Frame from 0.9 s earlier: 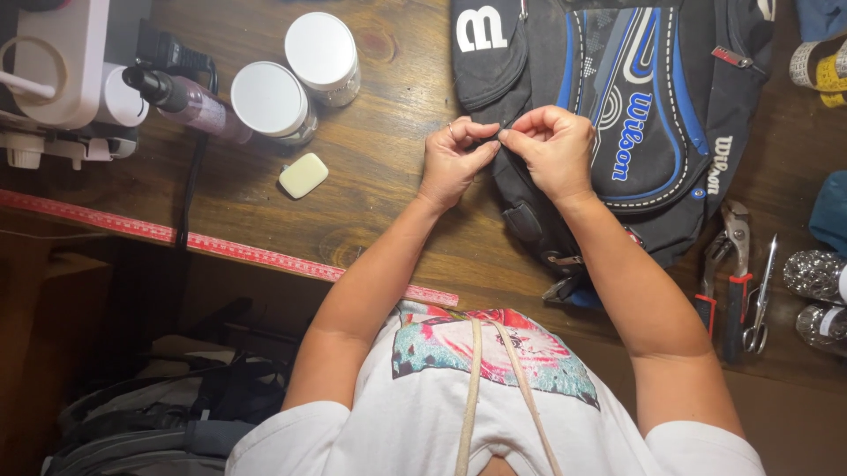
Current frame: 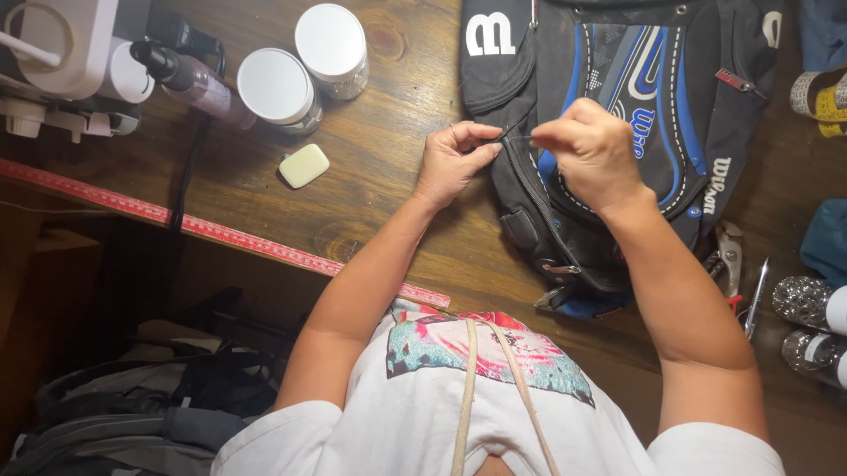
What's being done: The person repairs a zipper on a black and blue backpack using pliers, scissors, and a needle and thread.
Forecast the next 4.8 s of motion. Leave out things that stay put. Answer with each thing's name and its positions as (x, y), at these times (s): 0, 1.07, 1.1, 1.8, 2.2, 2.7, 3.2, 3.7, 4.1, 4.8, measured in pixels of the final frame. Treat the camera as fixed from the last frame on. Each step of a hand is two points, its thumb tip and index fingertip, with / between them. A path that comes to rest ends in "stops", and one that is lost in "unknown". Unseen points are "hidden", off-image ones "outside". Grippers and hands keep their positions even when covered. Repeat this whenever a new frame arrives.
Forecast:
right hand: (542, 128)/(534, 137) (544, 124)/(525, 137) (545, 124)/(526, 137) (550, 124)/(529, 134) (542, 116)/(531, 128) (527, 122)/(533, 122) (541, 116)/(536, 126) (517, 129)/(517, 128) (523, 125)/(520, 123) (526, 123)/(523, 118)

